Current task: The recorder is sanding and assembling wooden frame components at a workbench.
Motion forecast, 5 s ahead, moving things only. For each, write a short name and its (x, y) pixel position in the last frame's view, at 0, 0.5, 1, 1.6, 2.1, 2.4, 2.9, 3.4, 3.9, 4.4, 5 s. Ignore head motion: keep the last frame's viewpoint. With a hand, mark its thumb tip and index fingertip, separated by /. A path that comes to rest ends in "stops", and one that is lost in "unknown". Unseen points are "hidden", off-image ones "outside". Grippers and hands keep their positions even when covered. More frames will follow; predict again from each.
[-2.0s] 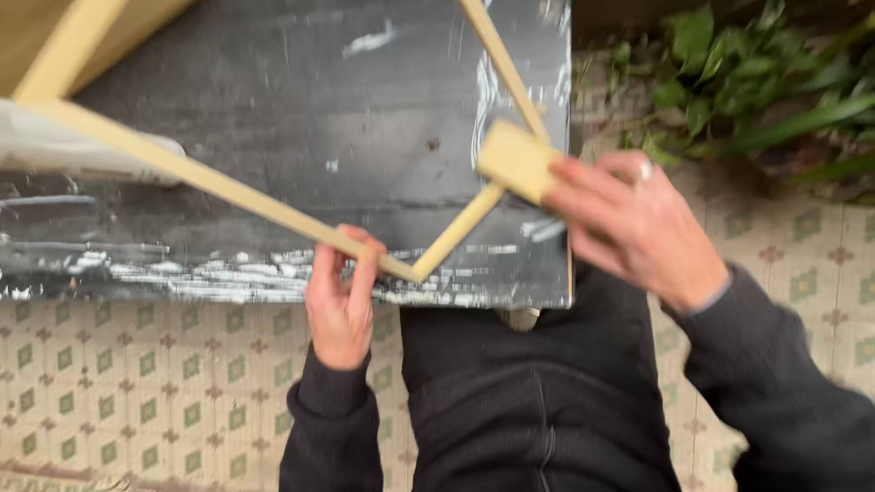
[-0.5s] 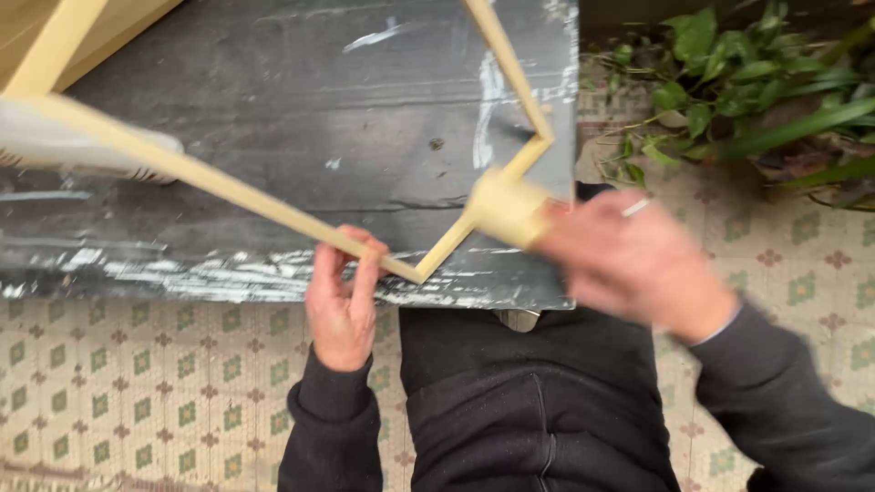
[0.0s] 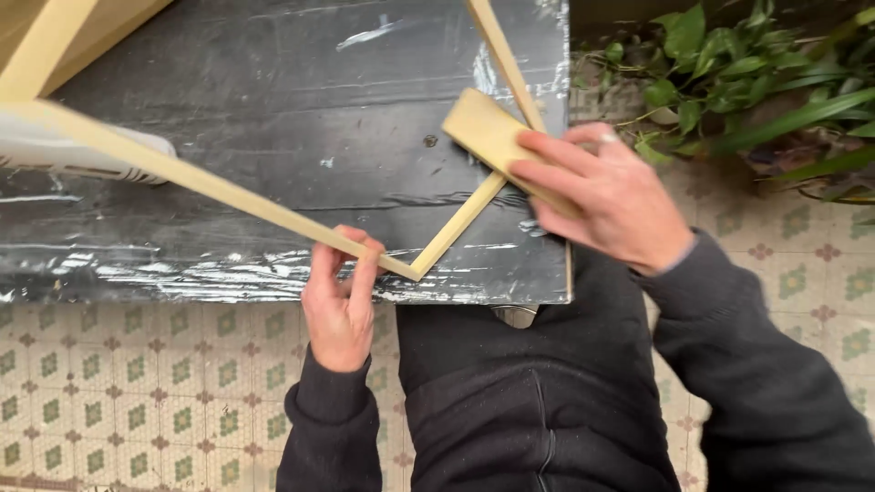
rectangular wooden frame: (301, 98) (285, 109) (348, 136) (410, 156) (398, 149) (400, 152) (401, 151) (398, 164) (385, 146) (321, 139) (301, 151)
wooden sanding block: (526, 161) (513, 238) (496, 198) (496, 222) (472, 265) (468, 264) (455, 273) (480, 260) (699, 253) (693, 316) (535, 248)
left hand: (370, 252)/(363, 236) (364, 253)/(357, 238) (371, 246)/(360, 228) (384, 242)/(364, 215) (378, 238)/(360, 212) (378, 237)/(361, 213) (373, 240)/(361, 216) (370, 243)/(355, 220) (376, 255)/(361, 235) (395, 285)/(374, 261) (245, 263)/(188, 195)
right hand: (535, 205)/(516, 165) (534, 287)/(510, 250) (523, 255)/(495, 212) (515, 262)/(483, 225) (494, 313)/(459, 276) (492, 314)/(457, 277) (462, 316)/(436, 281) (492, 297)/(465, 261) (671, 300)/(682, 254) (723, 331)/(705, 282) (553, 306)/(540, 251)

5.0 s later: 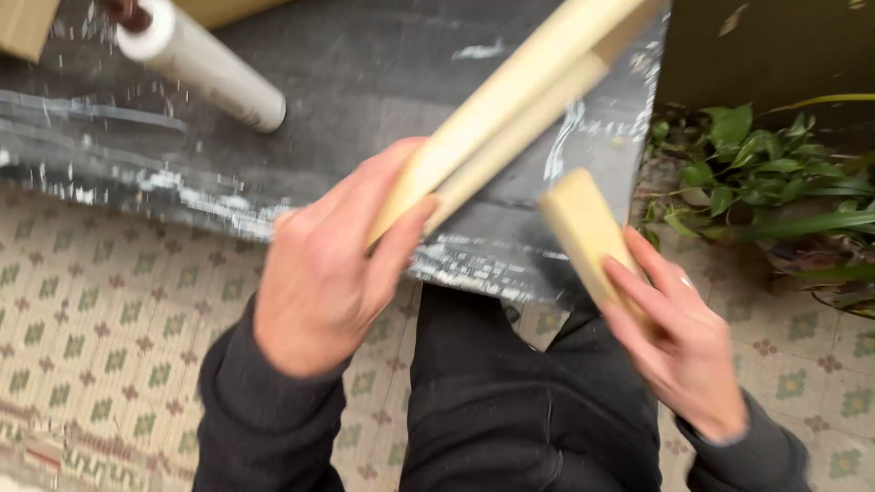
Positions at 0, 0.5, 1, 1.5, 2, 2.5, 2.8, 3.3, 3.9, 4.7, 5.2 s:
rectangular wooden frame: (513, 120) (530, 167) (537, 174) (534, 169) (544, 174) (558, 173) (556, 175) (546, 176) (546, 173) (545, 173) (527, 167)
wooden sanding block: (604, 260) (502, 231) (534, 211) (509, 256) (472, 259) (579, 207) (586, 203) (530, 238) (539, 227) (629, 156) (596, 176)
left hand: (425, 199)/(411, 132) (446, 255)/(403, 182) (441, 264)/(422, 234) (435, 264)/(417, 234) (435, 265)/(417, 238) (438, 268)/(420, 241) (429, 269)/(421, 247) (425, 269)/(416, 246) (420, 275)/(410, 250) (422, 280)/(411, 256) (417, 270)/(402, 245)
right hand: (607, 313)/(611, 262) (507, 273)/(492, 230) (545, 253)/(526, 209) (530, 306)/(498, 259) (493, 313)/(467, 267) (590, 240)/(577, 202) (610, 244)/(576, 204) (544, 288)/(522, 240) (574, 273)/(548, 226) (644, 196)/(637, 167) (614, 235)/(604, 188)

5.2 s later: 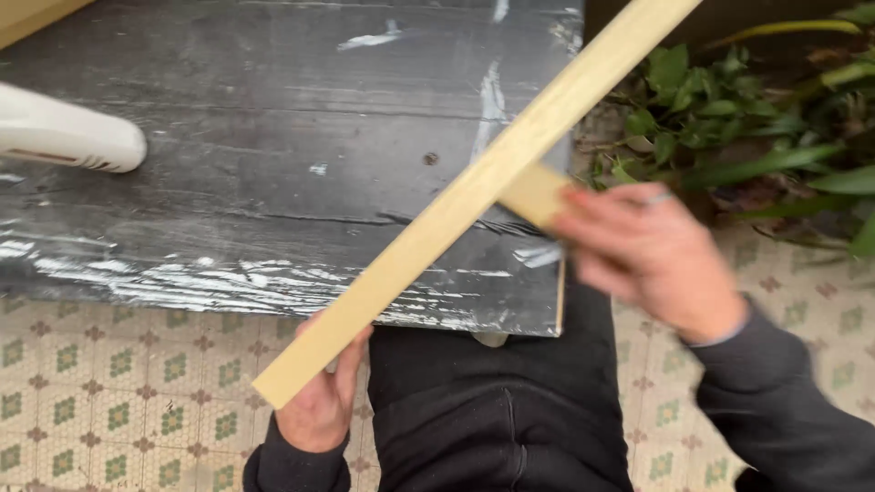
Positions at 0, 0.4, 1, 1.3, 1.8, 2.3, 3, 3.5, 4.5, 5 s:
rectangular wooden frame: (472, 194) (403, 161) (399, 161) (400, 162) (396, 154) (401, 155) (413, 166) (413, 189) (417, 187) (411, 174)
wooden sanding block: (550, 202) (557, 158) (578, 165) (569, 167) (552, 223) (481, 225) (432, 305) (487, 253) (446, 291) (483, 274)
left hand: (362, 330)/(340, 305) (327, 294)/(327, 287) (320, 296)/(322, 287) (320, 295)/(322, 286) (319, 292)/(319, 282) (326, 272)/(319, 260) (342, 268)/(332, 257) (353, 265)/(337, 250) (357, 259)/(342, 245) (350, 257)/(339, 250)
right hand: (575, 266)/(559, 219) (589, 221)/(573, 178) (594, 221)/(582, 177) (593, 220)/(567, 185) (585, 271)/(545, 239) (514, 287)/(483, 242) (454, 358)/(424, 316) (501, 292)/(479, 258) (455, 340)/(428, 302) (508, 326)/(480, 284)

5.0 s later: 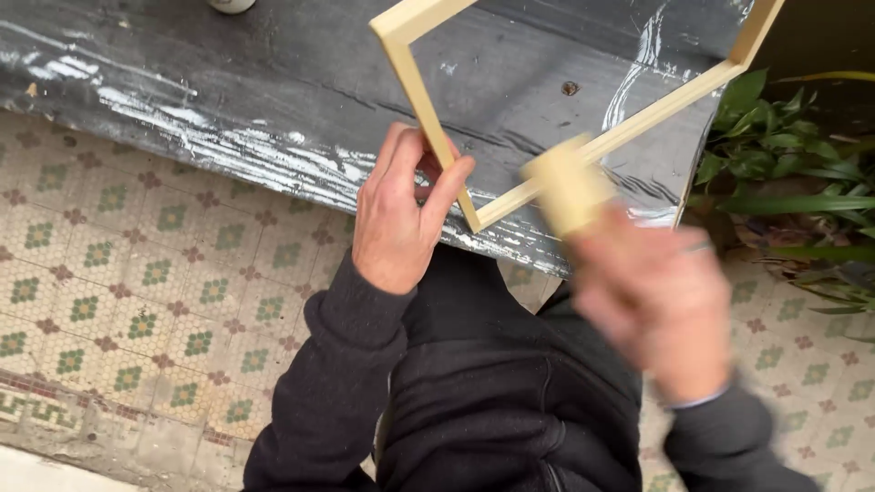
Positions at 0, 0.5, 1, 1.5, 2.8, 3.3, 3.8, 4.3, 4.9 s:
rectangular wooden frame: (574, 75) (600, 49) (460, 201) (652, 126) (604, 136) (606, 128) (593, 118) (583, 115) (580, 143)
wooden sanding block: (588, 219) (774, 327) (703, 323) (717, 308) (656, 289) (654, 268) (660, 297) (663, 272) (709, 147)
left hand: (468, 162)/(452, 153) (462, 193)/(454, 175) (404, 334)/(412, 328) (625, 320)/(642, 288) (621, 306)/(637, 288) (613, 304)/(660, 241) (619, 301)/(654, 236) (622, 303)/(649, 238) (623, 323)/(657, 253)
right hand: (597, 280)/(590, 226) (753, 292)/(758, 255) (735, 310)/(693, 274) (759, 310)/(709, 254) (674, 303)/(676, 242) (664, 270)/(675, 221) (678, 287)/(683, 234) (689, 246)/(687, 204) (726, 140)/(734, 100)

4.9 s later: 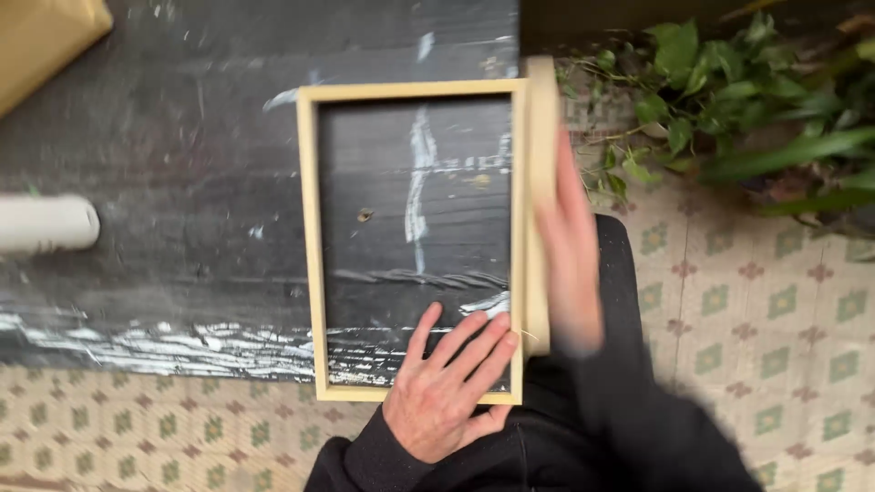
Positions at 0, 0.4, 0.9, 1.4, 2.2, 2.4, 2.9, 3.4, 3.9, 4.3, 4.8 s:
rectangular wooden frame: (414, 239) (421, 253) (407, 251) (394, 258) (395, 251) (396, 259) (393, 263) (423, 243) (432, 248) (428, 246) (416, 235)
wooden sanding block: (539, 205) (553, 331) (542, 273) (534, 217) (542, 327) (527, 85) (529, 78) (555, 98) (556, 174) (551, 146) (537, 223)
left hand: (506, 405)/(512, 334) (511, 400)/(515, 337) (503, 394)/(497, 336) (491, 404)/(482, 349) (500, 419)/(481, 352) (500, 410)/(481, 348) (500, 409)/(484, 353) (513, 413)/(515, 343) (512, 398)/(519, 332) (507, 394)/(515, 331) (503, 392)/(509, 319)
right hand: (541, 202)/(560, 136) (545, 307)/(564, 233) (529, 254)/(551, 180) (535, 214)/(550, 137) (534, 333)/(548, 265) (530, 103)/(547, 31) (537, 112)/(546, 36) (581, 146)/(559, 97) (558, 182)/(579, 106) (556, 156)/(579, 80) (540, 233)/(556, 163)

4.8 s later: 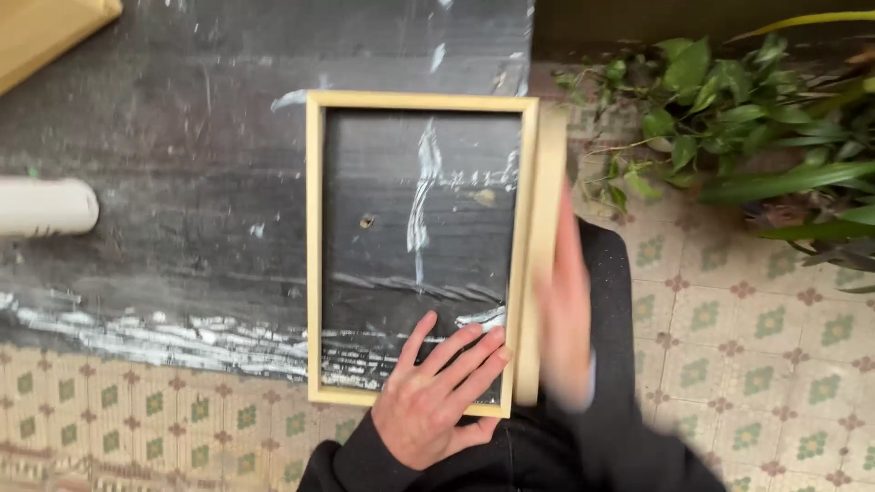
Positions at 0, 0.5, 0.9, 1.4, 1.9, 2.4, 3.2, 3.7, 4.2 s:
rectangular wooden frame: (416, 251) (416, 225) (418, 246) (414, 245) (423, 249) (426, 256) (425, 246) (432, 237) (417, 240)
wooden sanding block: (541, 253) (536, 351) (536, 321) (534, 409) (529, 374) (545, 299) (542, 379) (540, 432) (610, 163)
left hand: (496, 417)/(506, 346) (501, 396)/(512, 322) (502, 399)/(512, 334) (504, 399)/(513, 332) (499, 391)/(509, 329) (512, 394)/(519, 331) (515, 406)/(523, 336) (518, 398)/(524, 334) (503, 413)/(510, 336)
right hand: (544, 267)/(565, 190) (536, 342)/(554, 270) (540, 340)/(555, 265) (534, 396)/(554, 325) (523, 376)/(546, 309) (540, 321)/(566, 248) (540, 398)/(570, 328) (540, 437)/(563, 366) (664, 104)/(667, 82)

